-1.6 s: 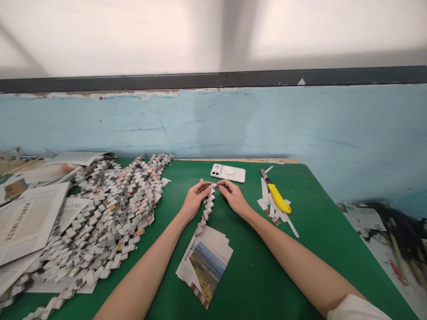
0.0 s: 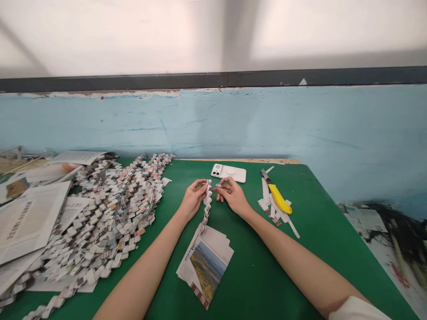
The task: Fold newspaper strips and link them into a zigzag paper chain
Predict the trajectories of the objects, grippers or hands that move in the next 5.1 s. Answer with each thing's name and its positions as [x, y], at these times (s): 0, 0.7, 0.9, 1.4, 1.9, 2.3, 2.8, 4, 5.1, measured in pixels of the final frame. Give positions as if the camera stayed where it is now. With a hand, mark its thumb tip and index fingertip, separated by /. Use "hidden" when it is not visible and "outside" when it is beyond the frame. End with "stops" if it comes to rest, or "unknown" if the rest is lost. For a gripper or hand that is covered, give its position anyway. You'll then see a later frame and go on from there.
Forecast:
left hand: [209, 185]/[207, 182] [211, 187]/[210, 184] [211, 187]/[210, 184] [212, 188]/[213, 183] [214, 188]/[215, 184] [214, 189]/[215, 184] [214, 189]/[215, 185] [215, 190]/[216, 188] [214, 188]/[214, 183]
right hand: [218, 187]/[221, 186] [219, 188]/[218, 191] [219, 188]/[218, 191] [219, 188]/[218, 193] [220, 187]/[219, 192] [219, 187]/[219, 189] [217, 189]/[220, 192] [215, 190]/[219, 194] [217, 190]/[220, 199]

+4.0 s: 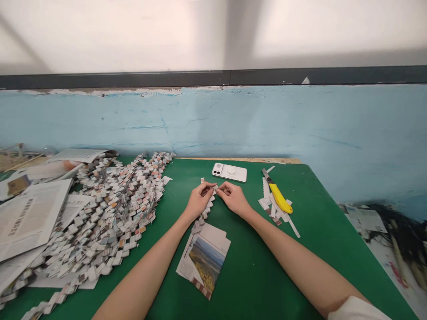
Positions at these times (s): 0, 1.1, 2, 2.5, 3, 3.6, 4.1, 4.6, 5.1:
zigzag paper chain: [206, 211] [208, 209] [203, 208] [204, 208] [201, 212] [201, 211] [194, 205] stops
newspaper piece with landscape photo: [208, 259] [208, 259] [208, 259] [208, 259] [208, 259] [208, 259] [208, 259] [209, 252] [207, 239]
stack of cut newspaper pieces: [201, 262] [201, 262] [201, 262] [201, 262] [201, 262] [201, 262] [201, 262] [201, 258] [200, 250]
left hand: [216, 188]/[217, 187] [215, 187]/[214, 182] [215, 189]/[211, 190] [215, 189]/[210, 191] [215, 189]/[209, 188] [215, 189]/[210, 185] [200, 179]/[196, 177] stops
right hand: [216, 189]/[220, 193] [218, 189]/[220, 198] [217, 189]/[214, 184] [218, 189]/[216, 186] [215, 192]/[215, 189] [215, 192]/[216, 190] [207, 230]/[209, 217] [205, 230]/[208, 222] [207, 213]/[208, 214]

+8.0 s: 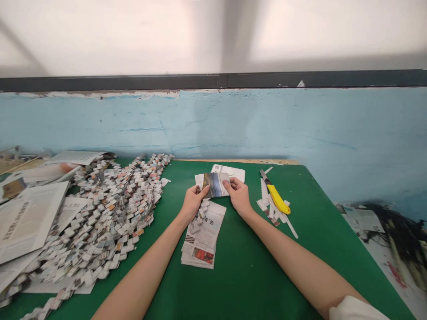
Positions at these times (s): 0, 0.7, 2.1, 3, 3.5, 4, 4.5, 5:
left hand: [210, 186]/[209, 186] [209, 186]/[210, 186] [201, 182]/[196, 175] [204, 183]/[205, 179] [206, 185]/[204, 184] [202, 184]/[206, 189] [209, 185]/[207, 180] [213, 189]/[212, 194]
right hand: [225, 181]/[223, 183] [226, 181]/[229, 189] [233, 183]/[226, 181] [224, 182]/[223, 183] [229, 181]/[225, 179] [236, 177]/[226, 177] [226, 180]/[229, 169] [221, 183]/[223, 194]

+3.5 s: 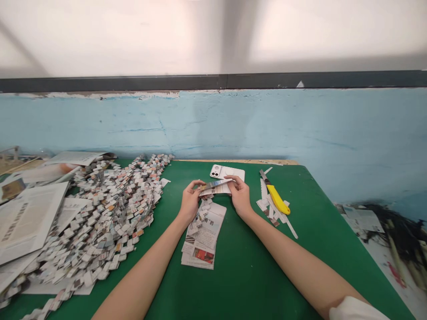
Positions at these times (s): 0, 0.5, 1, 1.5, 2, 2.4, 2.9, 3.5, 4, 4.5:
newspaper piece with landscape photo: [216, 187] [215, 186] [215, 186] [216, 190] [215, 191] [215, 190] [216, 191] [216, 191] [220, 195] [219, 189]
left hand: [205, 185]/[204, 185] [202, 185]/[206, 190] [208, 185]/[206, 181] [213, 189]/[211, 194] [215, 190]/[214, 195] [215, 190]/[215, 196] [216, 192]/[215, 195] [214, 189]/[217, 193] [218, 194]/[219, 200] [209, 185]/[212, 192]
right hand: [228, 181]/[225, 179] [236, 177]/[226, 177] [225, 181]/[229, 170] [221, 183]/[223, 194] [220, 184]/[221, 194] [220, 184]/[224, 195] [221, 184]/[224, 195] [220, 184]/[222, 193] [223, 182]/[220, 185] [230, 179]/[226, 181]

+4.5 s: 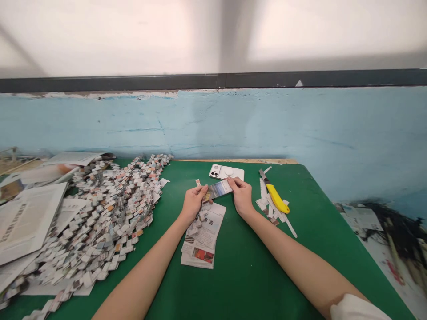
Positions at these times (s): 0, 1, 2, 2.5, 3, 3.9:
left hand: [209, 185]/[211, 192] [208, 185]/[208, 183] [212, 189]/[215, 186] [213, 188]/[216, 190] [217, 192]/[220, 195] [216, 191]/[219, 198]
right hand: [229, 178]/[225, 181] [224, 181]/[225, 188] [228, 183]/[225, 185] [223, 182]/[218, 186] [222, 182]/[217, 190] [220, 183]/[219, 194]

